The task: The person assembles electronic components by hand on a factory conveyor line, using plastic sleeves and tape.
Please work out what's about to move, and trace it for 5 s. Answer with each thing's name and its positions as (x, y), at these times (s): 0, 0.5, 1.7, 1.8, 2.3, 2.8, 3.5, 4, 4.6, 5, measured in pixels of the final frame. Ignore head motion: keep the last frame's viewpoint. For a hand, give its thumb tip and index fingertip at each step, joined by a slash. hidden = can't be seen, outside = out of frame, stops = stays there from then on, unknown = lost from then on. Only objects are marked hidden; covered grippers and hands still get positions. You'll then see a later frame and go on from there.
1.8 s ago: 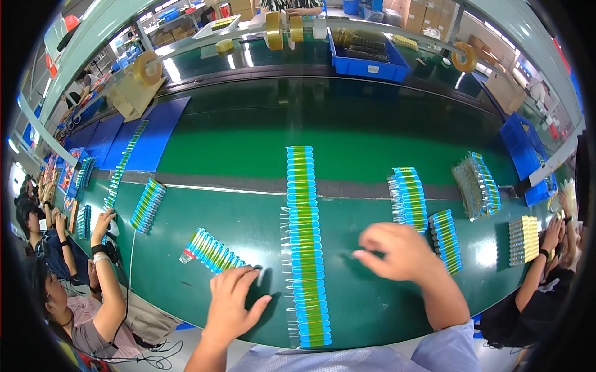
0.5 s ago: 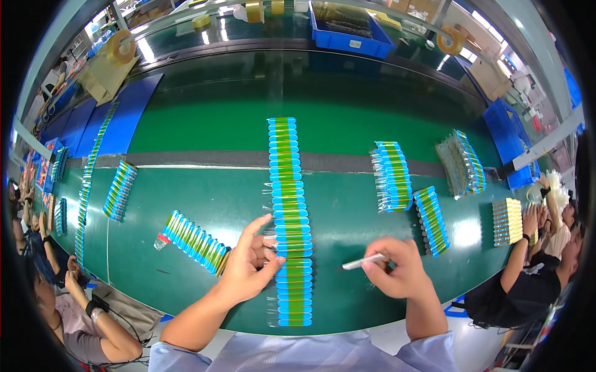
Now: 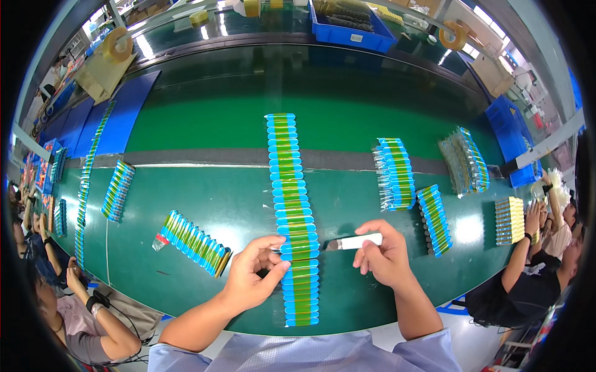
white-handled blade knife: (354, 243) (364, 261) (365, 274) (355, 271) (406, 242) (424, 136) (349, 248) (346, 244) (315, 271) (354, 255)
blue-green taped component strip section: (301, 294) (299, 288) (308, 310) (305, 300) (352, 260) (395, 174) stops
blue-green taped component strip section: (294, 216) (290, 214) (303, 222) (288, 220) (292, 219) (297, 216) (309, 274) (294, 275) (308, 279) (303, 289)
blue-green taped component strip section: (283, 142) (280, 144) (282, 141) (278, 141) (276, 138) (273, 142) (300, 183) (284, 196) (306, 204) (291, 207)
length of clear adhesive tape: hidden hidden hidden hidden hidden hidden (265, 117) (265, 117) (288, 133) (271, 122)
left hand: (287, 266)/(283, 238) (280, 266)/(273, 241) (300, 294)/(299, 251) (288, 286)/(275, 239) (265, 326)/(273, 237) (296, 306)/(290, 234) (287, 257)/(260, 206) (284, 265)/(272, 220) (298, 284)/(302, 246) (297, 280)/(285, 227)
right hand: (361, 245)/(358, 235) (358, 265)/(366, 262) (368, 282)/(362, 272) (360, 276)/(355, 278) (365, 265)/(390, 246) (406, 154)/(419, 143) (319, 276)/(341, 256) (351, 246)/(357, 242) (319, 276)/(322, 270) (357, 259)/(347, 253)

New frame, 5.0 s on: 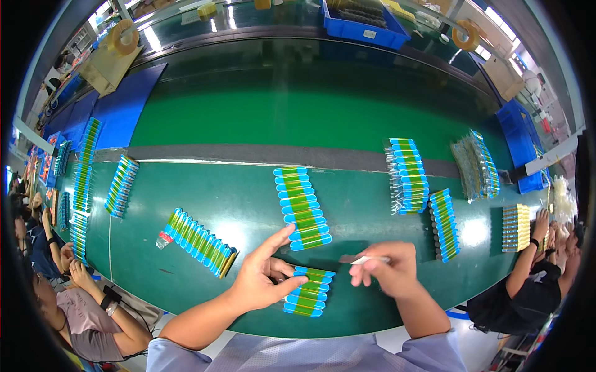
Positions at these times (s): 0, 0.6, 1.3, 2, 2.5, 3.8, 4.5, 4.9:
white-handled blade knife: (363, 259) (439, 220) (409, 205) (332, 258) (367, 219) stops
blue-green taped component strip section: (309, 291) (376, 237) (407, 174) stops
blue-green taped component strip section: (301, 207) (278, 198) (311, 219) (303, 283) (302, 285) (297, 309) (305, 301) (296, 296)
length of clear adhesive tape: (284, 121) (257, 104) (264, 151) (270, 193) (272, 188) (262, 211) (242, 242) (250, 218)
left hand: (303, 282)/(293, 227) (288, 291)/(260, 217) (308, 295)/(303, 249) (283, 246)/(289, 227) (288, 251)/(288, 240) (272, 231)/(279, 217) (304, 323)/(299, 275) (300, 316)/(275, 288)
right hand: (366, 264)/(357, 257) (395, 238)/(421, 230) (390, 210)/(402, 190) (313, 291)/(334, 270) (301, 272)/(308, 259) (325, 312)/(327, 307) (330, 291)/(338, 282) (311, 275)/(324, 270)

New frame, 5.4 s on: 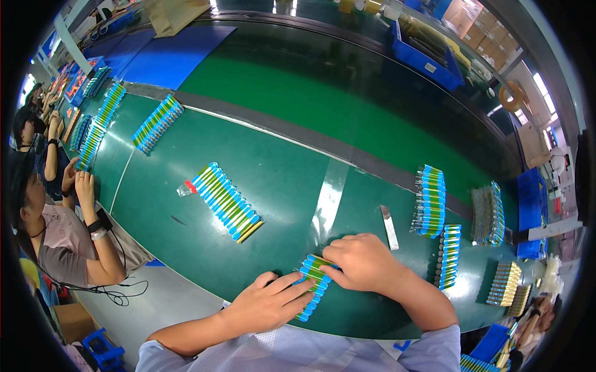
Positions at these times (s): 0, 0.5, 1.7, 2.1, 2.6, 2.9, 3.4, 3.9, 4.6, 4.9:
blue-green taped component strip section: (312, 286) (311, 292) (296, 320) (318, 321) (318, 312) (315, 333) (358, 321) (336, 322) (329, 348) (344, 347)
length of clear adhesive tape: (330, 195) (329, 197) (306, 179) (319, 176) (322, 184) (325, 207) (336, 218) (319, 217) (320, 221) (324, 215)
left hand: (300, 307)/(310, 297) (300, 317)/(310, 301) (307, 209)/(308, 211) (321, 201)/(319, 206) (327, 206)/(329, 194) (318, 185)/(321, 168) (313, 329)/(327, 312) (317, 294)/(321, 299) (320, 277)/(320, 294) (325, 271)/(330, 290)
right hand: (326, 269)/(337, 262) (327, 274)/(334, 270) (329, 321)/(329, 312) (335, 341)/(335, 337) (324, 334)/(327, 325) (325, 348)/(327, 344) (355, 330)/(342, 317) (319, 328)/(339, 316) outside/(322, 368) outside/(345, 366)

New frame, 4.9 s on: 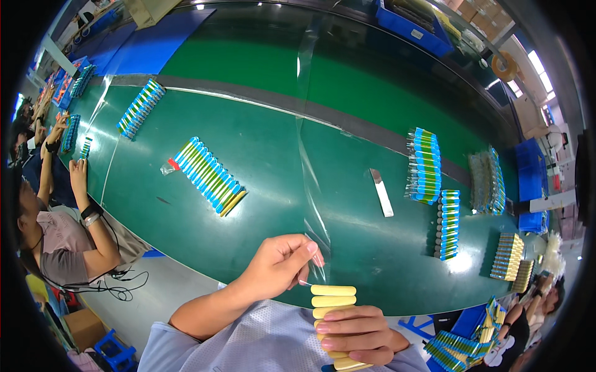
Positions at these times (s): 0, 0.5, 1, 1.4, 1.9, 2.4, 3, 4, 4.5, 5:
blue-green taped component strip section: (337, 325) (352, 326) (370, 298) (376, 288) (348, 253) (326, 263) stops
length of clear adhesive tape: (309, 181) (307, 169) (289, 162) (277, 104) (281, 96) (294, 109) (311, 120) (314, 118) (314, 118) (336, 118)
left hand: (314, 242)/(321, 263) (314, 243)/(316, 239) (280, 250)/(288, 237) (225, 232)/(225, 194) (223, 220)/(250, 177) (295, 242)/(304, 186) (329, 259)/(329, 221) (326, 258)/(331, 221) (326, 259)/(331, 226) (329, 267)/(338, 232)
right hand: (334, 357)/(339, 347) (355, 345)/(364, 330) (359, 294)/(367, 279) (365, 284)/(371, 271) (350, 247)/(350, 222) (316, 149)/(326, 116) (306, 79)/(314, 87) (316, 77)/(325, 89) (318, 77)/(325, 89) (339, 71)/(335, 81)

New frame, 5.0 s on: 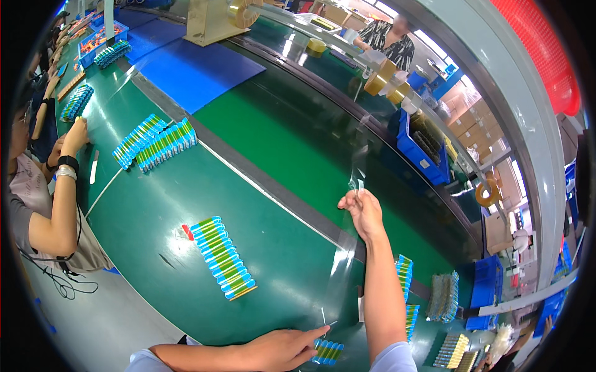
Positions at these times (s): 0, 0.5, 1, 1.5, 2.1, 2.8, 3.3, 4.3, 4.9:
blue-green taped component strip section: (325, 352) (325, 352) (325, 352) (325, 352) (325, 352) (325, 352) (320, 354) (313, 361) (305, 361)
length of clear adhesive tape: (346, 237) (343, 243) (322, 258) (304, 268) (291, 266) (295, 272) (302, 267) (300, 268) (292, 272)
left hand: (313, 351)/(326, 327) (291, 362)/(306, 339) (265, 355)/(279, 332) (258, 353)/(271, 335) (254, 363)/(241, 332) (255, 359)/(259, 350) (254, 368)/(255, 345) (254, 358)/(266, 355) (257, 357)/(263, 352)
right hand: (357, 189)/(351, 196) (360, 203)/(368, 179) (378, 214)/(387, 193) (265, 370)/(280, 348) (265, 371)/(284, 358) outside/(295, 362) (314, 353)/(332, 341) (313, 355)/(328, 340) (302, 357)/(319, 348)

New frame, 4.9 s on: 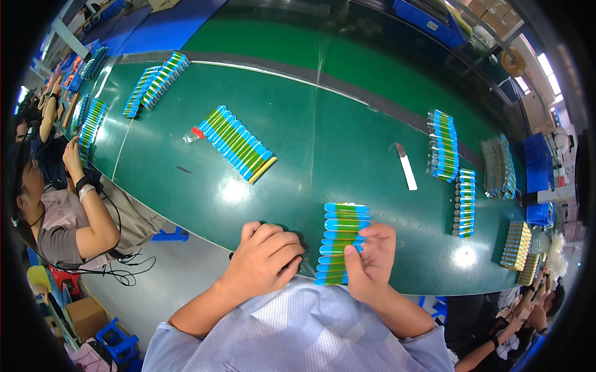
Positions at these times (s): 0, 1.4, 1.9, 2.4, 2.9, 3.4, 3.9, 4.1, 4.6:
blue-green taped component strip section: (342, 244) (372, 279) (356, 297) (396, 305) (378, 245) (339, 244) (335, 244) (331, 245) (330, 241)
length of clear adhesive tape: (314, 144) (312, 154) (346, 158) (336, 167) (335, 161) (317, 149) (312, 153) (312, 152) (299, 149)
left hand: (298, 262)/(302, 252) (296, 271)/(308, 263) (309, 286)/(317, 275) (313, 281)/(314, 271) (311, 263)/(314, 253) (308, 264)/(316, 243) (305, 269)/(311, 266) (302, 278)/(305, 279) (301, 280)/(311, 275)
right hand: (347, 249)/(363, 230) (367, 288)/(395, 284) (360, 324)/(365, 307) (391, 317)/(424, 300) (382, 251)/(403, 239) (348, 248)/(362, 233) (342, 249)/(351, 236) (339, 248)/(347, 234) (339, 247)/(347, 231)

